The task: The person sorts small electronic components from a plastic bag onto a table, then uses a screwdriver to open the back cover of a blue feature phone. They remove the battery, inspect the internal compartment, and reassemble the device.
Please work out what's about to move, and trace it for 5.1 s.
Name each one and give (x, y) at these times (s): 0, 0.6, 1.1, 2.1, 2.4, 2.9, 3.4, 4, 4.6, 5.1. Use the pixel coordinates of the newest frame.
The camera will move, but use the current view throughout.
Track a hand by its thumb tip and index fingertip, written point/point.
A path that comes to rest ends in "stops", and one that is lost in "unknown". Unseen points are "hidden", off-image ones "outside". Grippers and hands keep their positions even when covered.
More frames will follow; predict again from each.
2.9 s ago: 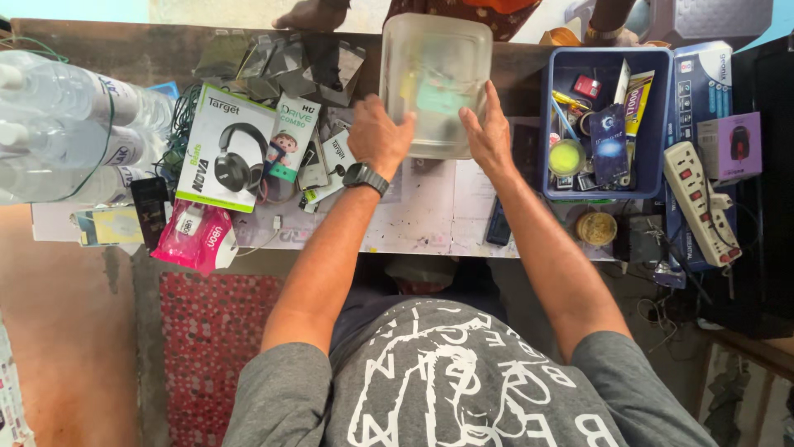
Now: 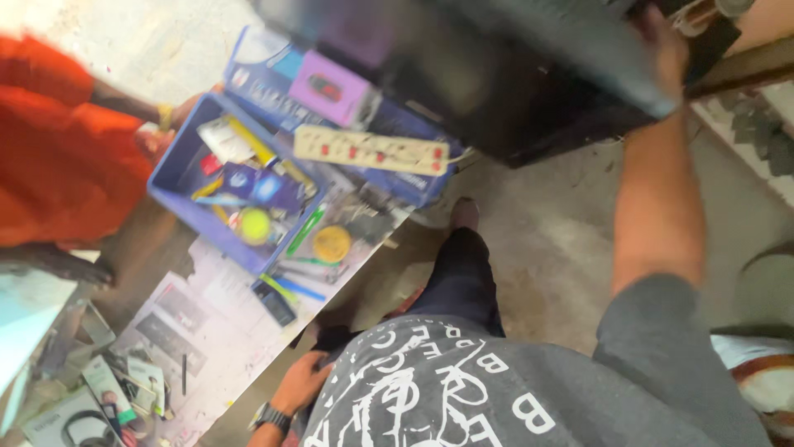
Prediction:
blue feature phone: (273, 300) (273, 300) (273, 300) (226, 181) (163, 179) (114, 236) (154, 280) (167, 276) (152, 291) (165, 267)
lime green screwdriver: (280, 291) (280, 291) (280, 291) (223, 185) (160, 180) (131, 212) (98, 250) (62, 281) (84, 249) (134, 235)
blue toothbrush: (298, 288) (298, 288) (298, 288) (298, 288) (298, 288) (298, 288) (298, 288) (298, 288) (298, 288) (255, 234)
left hand: (338, 363)/(332, 349) (333, 344)/(334, 355) (352, 282)/(346, 281) (331, 278)/(329, 274) (305, 297)/(304, 284) (145, 285)/(154, 269) (140, 287)/(133, 280) (151, 288)/(139, 282) (115, 304)/(135, 284) (125, 274)/(132, 266)
right hand: (663, 13)/(639, 5) (429, 292)/(432, 297) (276, 198)/(268, 185) (244, 198)/(236, 170) (206, 174)/(199, 150) (137, 227)/(122, 202) (124, 215)/(138, 219) (107, 237)/(80, 226) (128, 211)/(99, 203) (175, 205)/(175, 199)

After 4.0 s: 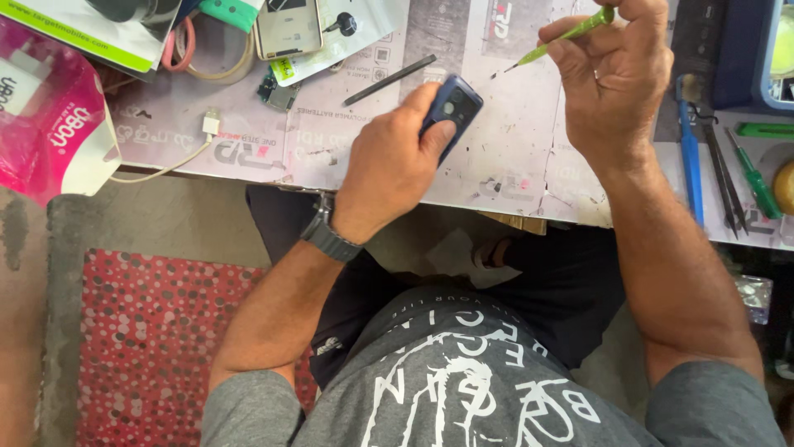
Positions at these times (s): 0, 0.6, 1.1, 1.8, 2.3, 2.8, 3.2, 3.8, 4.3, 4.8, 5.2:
blue feature phone: (447, 120) (419, 108) (414, 99) (446, 115) (443, 158) (436, 161) (464, 140) (497, 90) (492, 90) (491, 94) (486, 96)
lime green screwdriver: (555, 41) (583, 49) (549, 108) (655, 86) stops
blue toothbrush: (690, 151) (690, 151) (695, 125) (702, 91) (563, 135) (585, 115) (681, 88) (716, 112) stops
left hand: (448, 124)/(439, 85) (416, 76)/(465, 108) (487, 88)/(485, 82) (484, 132)/(502, 106) (483, 169)/(487, 88) (470, 160)/(479, 93) (467, 105)/(510, 87) (470, 88)/(490, 72) (480, 94)/(494, 74) (479, 96)/(493, 76) (489, 103)/(497, 78)
right hand: (554, 39)/(601, 0) (581, 48)/outside (579, 112)/(584, 107) (680, 132)/(706, 134) (588, 155)/(574, 128) (615, 140)/(614, 117) (648, 132)/(690, 103) (531, 125)/(518, 107) (543, 125)/(528, 110) stops

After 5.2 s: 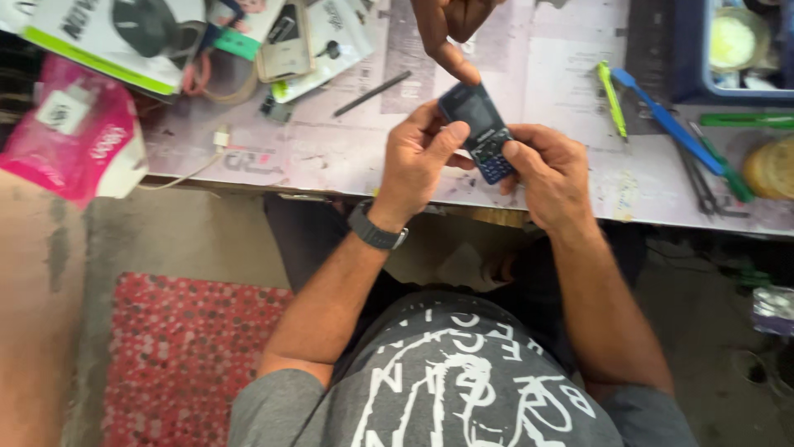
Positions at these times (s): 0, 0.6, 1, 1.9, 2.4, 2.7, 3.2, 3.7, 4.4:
blue feature phone: (479, 132) (476, 126) (468, 132) (497, 133) (495, 148) (496, 144) (459, 126) (461, 115) (468, 126)
left hand: (464, 126)/(471, 107) (451, 119)/(461, 97) (448, 122)/(457, 80) (477, 124)/(473, 87) (473, 142)/(459, 123) (470, 149)/(456, 110) (445, 111)/(471, 115) (451, 100)/(472, 106) (460, 111)/(478, 103)
right hand: (512, 145)/(501, 136) (503, 147)/(499, 132) (477, 170)/(492, 129) (491, 168)/(494, 112) (490, 188)/(492, 121) (487, 184)/(501, 112) (460, 177)/(471, 125) (463, 162)/(477, 123) (592, 111)/(596, 93)

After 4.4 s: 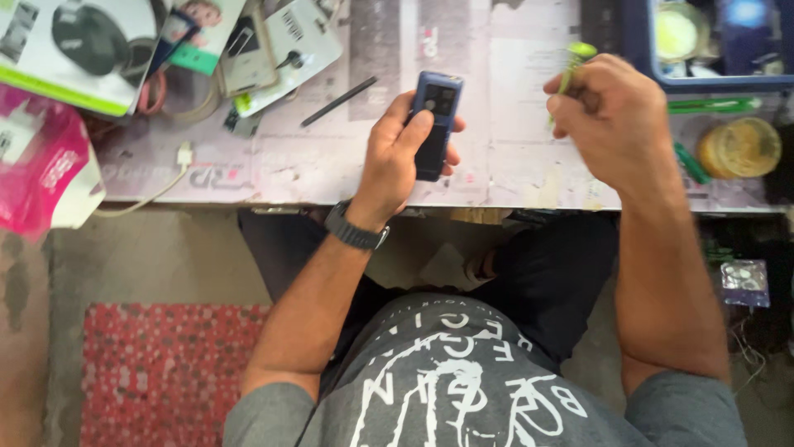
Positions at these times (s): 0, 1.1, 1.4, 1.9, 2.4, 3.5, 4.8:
blue feature phone: (433, 125) (440, 129) (440, 131) (425, 109) (417, 100) (451, 155) (441, 135)
lime green screwdriver: (567, 84) (502, 89) (500, 87) (502, 100) (557, 84) (575, 115) (575, 115)
black phone battery: hidden hidden hidden (445, 138) (498, 119) stops
left hand: (423, 111)/(441, 102) (436, 112)/(450, 121) (437, 116)/(449, 122) (427, 105)/(431, 97) (405, 95)/(423, 77) (437, 157)/(417, 143) (427, 132)/(414, 107)
right hand: (553, 101)/(556, 83) (487, 87)/(490, 86) (489, 83)/(493, 81) (463, 115)/(470, 101) (544, 101)/(566, 106) (455, 183)/(447, 120) (454, 166)/(441, 93)

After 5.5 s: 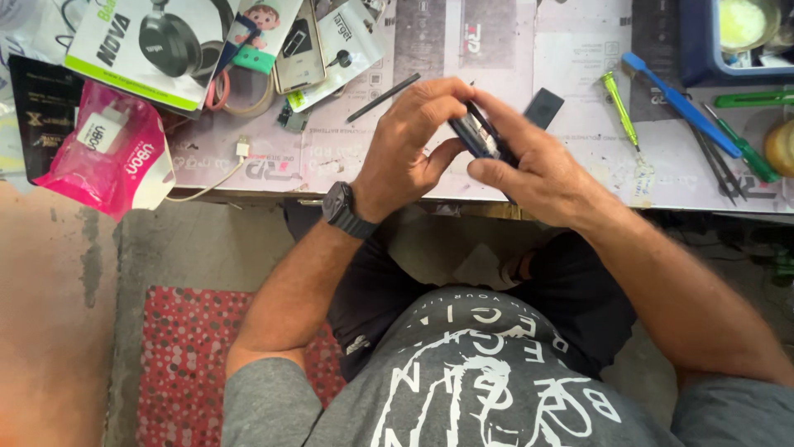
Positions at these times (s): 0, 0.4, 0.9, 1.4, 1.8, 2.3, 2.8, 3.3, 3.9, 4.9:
blue feature phone: (481, 139) (481, 145) (463, 194) (424, 139) (411, 145) (409, 147) (410, 148) (407, 147) (406, 150) (405, 153)
lime green screwdriver: (622, 109) (622, 109) (622, 109) (660, 84) (526, 160) (494, 161) (492, 164) (459, 162) (447, 163) (506, 162)
left hand: (466, 140)/(457, 109) (452, 155)/(438, 117) (456, 183)/(467, 174) (423, 144)/(441, 128) (406, 150)/(432, 128) (406, 157)/(431, 131) (406, 159)/(430, 131) (407, 158)/(427, 128) (406, 159)/(426, 131) (406, 166)/(426, 139)
right hand: (481, 168)/(480, 92) (478, 185)/(484, 100) (494, 207)/(483, 161) (653, 114)/(657, 100) (534, 167)/(563, 133) (498, 175)/(535, 144) (495, 178)/(530, 146) (467, 179)/(479, 150) (463, 182)/(464, 158) (538, 175)/(549, 152)

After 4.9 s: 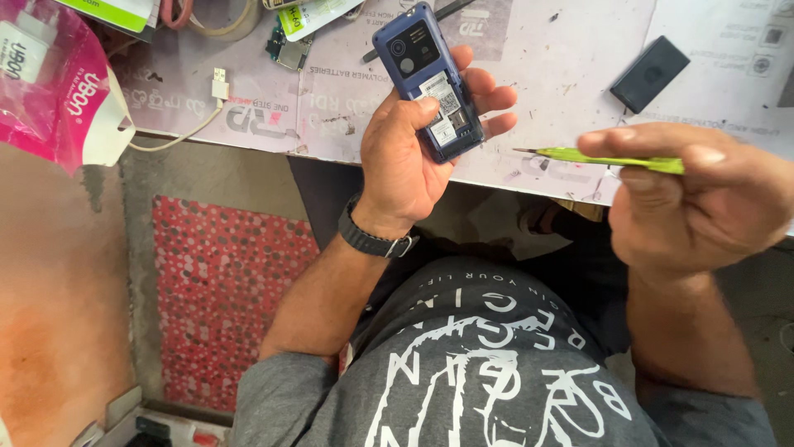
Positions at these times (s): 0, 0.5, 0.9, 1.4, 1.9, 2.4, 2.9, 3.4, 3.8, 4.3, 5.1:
blue feature phone: (428, 83) (443, 83) (447, 84) (439, 86) (431, 84) (431, 84) (432, 83) (431, 81) (431, 80) (432, 76) (471, 55)
lime green screwdriver: (602, 159) (598, 139) (597, 134) (522, 147) (512, 170) (514, 170) (498, 171) (515, 171) (508, 174) (519, 170) outside
left hand: (428, 105)/(462, 62) (439, 102)/(476, 66) (443, 105)/(479, 68) (440, 107)/(472, 62) (433, 104)/(466, 55) (432, 103)/(465, 54) (433, 101)/(466, 53) (432, 99)/(465, 50) (432, 97)/(466, 48) (432, 95)/(465, 46) (471, 52)/(511, 11)
right hand: (639, 171)/(678, 143) (623, 165)/(664, 128) (609, 154)/(649, 119) (535, 169)/(547, 152) (527, 160)/(535, 150) (536, 159)/(539, 151) (536, 165)/(529, 163) (521, 168)/(531, 152) (535, 159)/(534, 148) (550, 153)/(562, 143) (608, 161)/(705, 78)

